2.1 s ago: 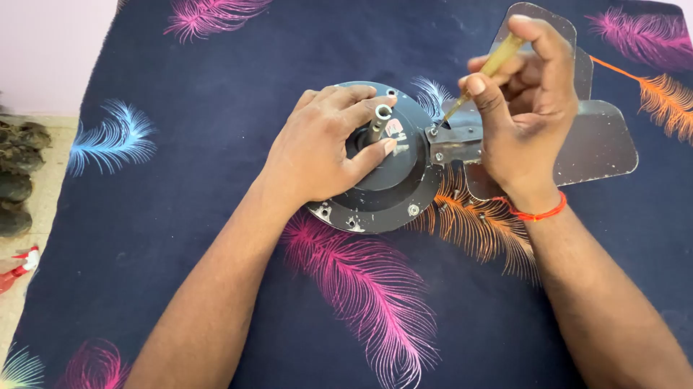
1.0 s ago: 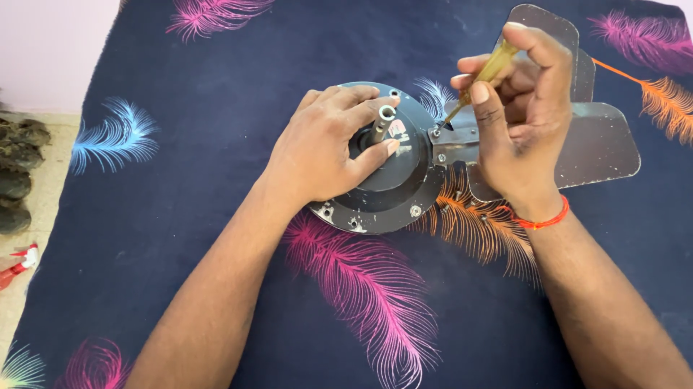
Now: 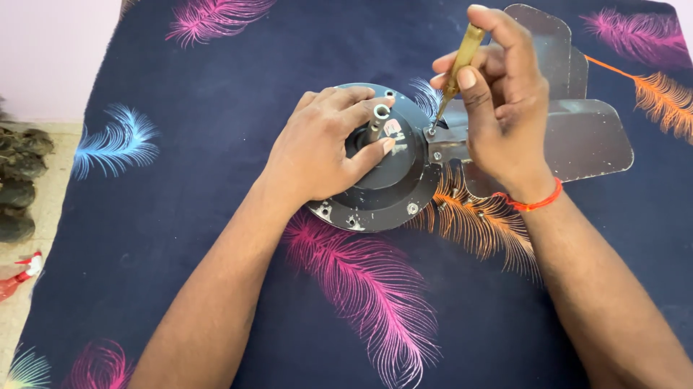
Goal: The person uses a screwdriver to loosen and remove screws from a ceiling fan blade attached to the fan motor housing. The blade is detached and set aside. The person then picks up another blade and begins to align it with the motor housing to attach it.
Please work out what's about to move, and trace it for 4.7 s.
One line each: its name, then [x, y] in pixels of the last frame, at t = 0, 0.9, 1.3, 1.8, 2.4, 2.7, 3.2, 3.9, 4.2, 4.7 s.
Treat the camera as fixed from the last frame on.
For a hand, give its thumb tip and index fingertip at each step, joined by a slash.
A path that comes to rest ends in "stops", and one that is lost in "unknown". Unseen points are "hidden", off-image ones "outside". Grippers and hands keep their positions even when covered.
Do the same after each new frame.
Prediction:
yellow-handled screwdriver: [459, 67] [480, 62] [475, 72] stops
right hand: [461, 75]/[480, 23] [467, 69]/[503, 21] [451, 78]/[489, 34] [450, 79]/[493, 35] [457, 72]/[500, 28] [466, 79]/[496, 29] [468, 85]/[495, 36] [459, 79]/[497, 41] [454, 82]/[500, 46] [472, 80]/[498, 34]

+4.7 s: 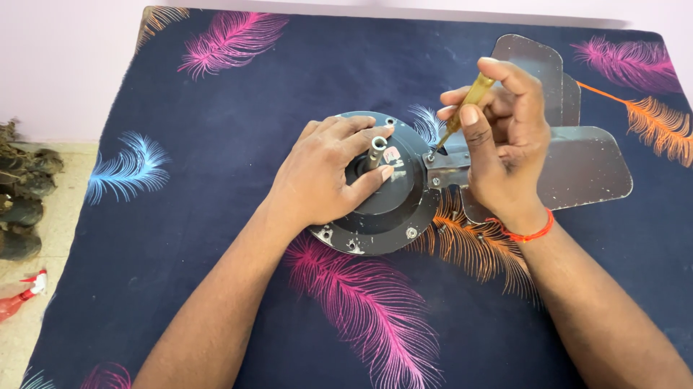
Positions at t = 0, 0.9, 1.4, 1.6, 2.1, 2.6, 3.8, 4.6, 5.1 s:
right hand: [465, 112]/[488, 70] [472, 106]/[499, 67] [471, 109]/[491, 62] [450, 102]/[483, 51] [462, 102]/[488, 54] [454, 102]/[489, 64] [446, 114]/[481, 67] [470, 111]/[497, 68] [469, 111]/[500, 68]

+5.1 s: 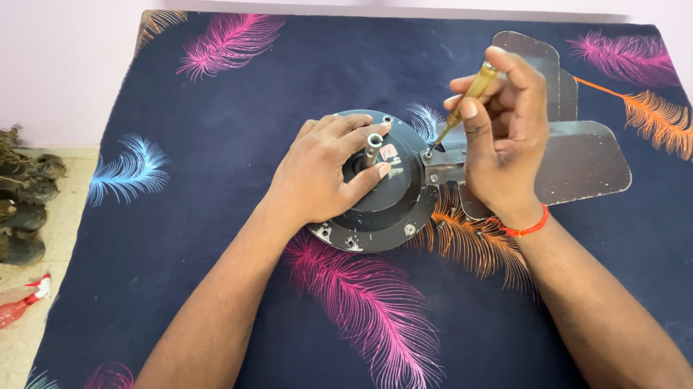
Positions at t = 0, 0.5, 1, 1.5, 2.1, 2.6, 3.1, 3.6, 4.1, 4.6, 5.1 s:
right hand: [465, 109]/[496, 65] [471, 106]/[496, 66] [465, 107]/[488, 58] [436, 114]/[480, 53] [450, 114]/[490, 43] [456, 117]/[488, 60] [458, 114]/[483, 59] [444, 107]/[486, 48] [456, 108]/[495, 45] [455, 114]/[485, 56] [443, 114]/[479, 61]

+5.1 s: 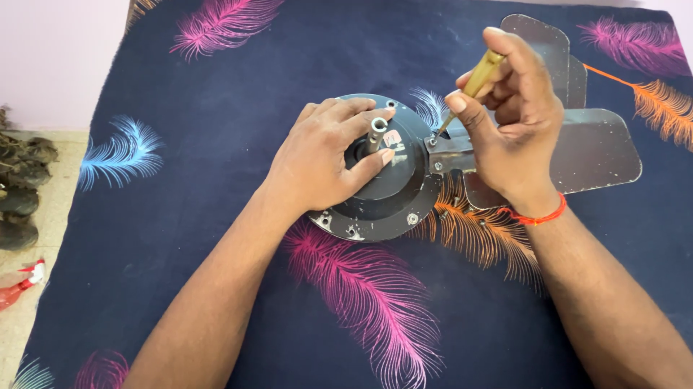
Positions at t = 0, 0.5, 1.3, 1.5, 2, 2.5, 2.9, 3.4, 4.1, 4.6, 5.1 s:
yellow-handled screwdriver: [472, 86] [474, 84] [462, 94] [466, 90] [473, 85] [473, 84] [470, 86] [468, 85] [471, 79] [470, 74] [437, 81]
right hand: [450, 99]/[491, 42] [451, 97]/[496, 39] [445, 104]/[473, 46] [447, 101]/[483, 42] [454, 96]/[494, 36] [457, 93]/[495, 37] [454, 94]/[491, 40] [445, 90]/[490, 36] [460, 89]/[498, 33] [459, 84]/[497, 30] [423, 93]/[444, 32]

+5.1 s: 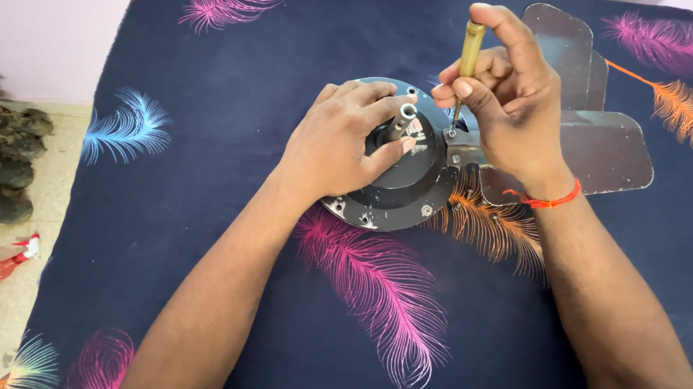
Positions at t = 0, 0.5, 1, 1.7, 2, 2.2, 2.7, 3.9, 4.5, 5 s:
yellow-handled screwdriver: [467, 67] [461, 68] [482, 68] [482, 76] [510, 69] [510, 70] [505, 66] [465, 82] [499, 68] [493, 75]
right hand: [450, 79]/[480, 14] [452, 81]/[476, 21] [463, 81]/[501, 20] [464, 92]/[499, 37] [496, 74]/[541, 27] [497, 73]/[543, 26] [490, 67]/[532, 19] [453, 89]/[473, 37] [485, 79]/[529, 19] [481, 92]/[515, 33]

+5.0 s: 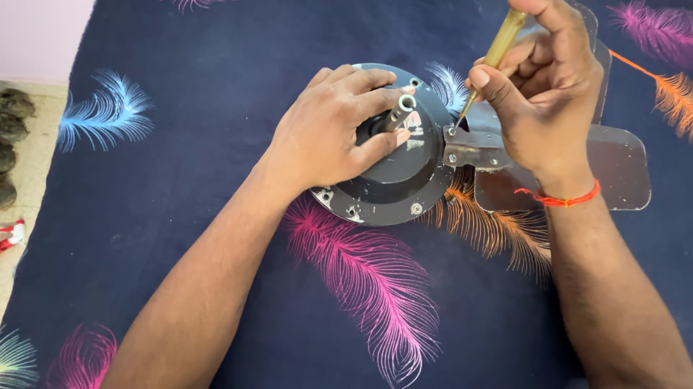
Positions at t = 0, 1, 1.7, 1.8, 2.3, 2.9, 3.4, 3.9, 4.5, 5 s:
yellow-handled screwdriver: [493, 58] [502, 60] [475, 61] [477, 68] [499, 69] [497, 69] [508, 68] [508, 65] [511, 62] [506, 69]
right hand: [480, 77]/[518, 13] [487, 72]/[536, 17] [470, 78]/[491, 21] [457, 77]/[495, 19] [486, 51]/[523, 12] [487, 67]/[526, 29] [506, 48]/[536, 25] [513, 63]/[547, 25] [520, 63]/[552, 31] [491, 67]/[538, 20]

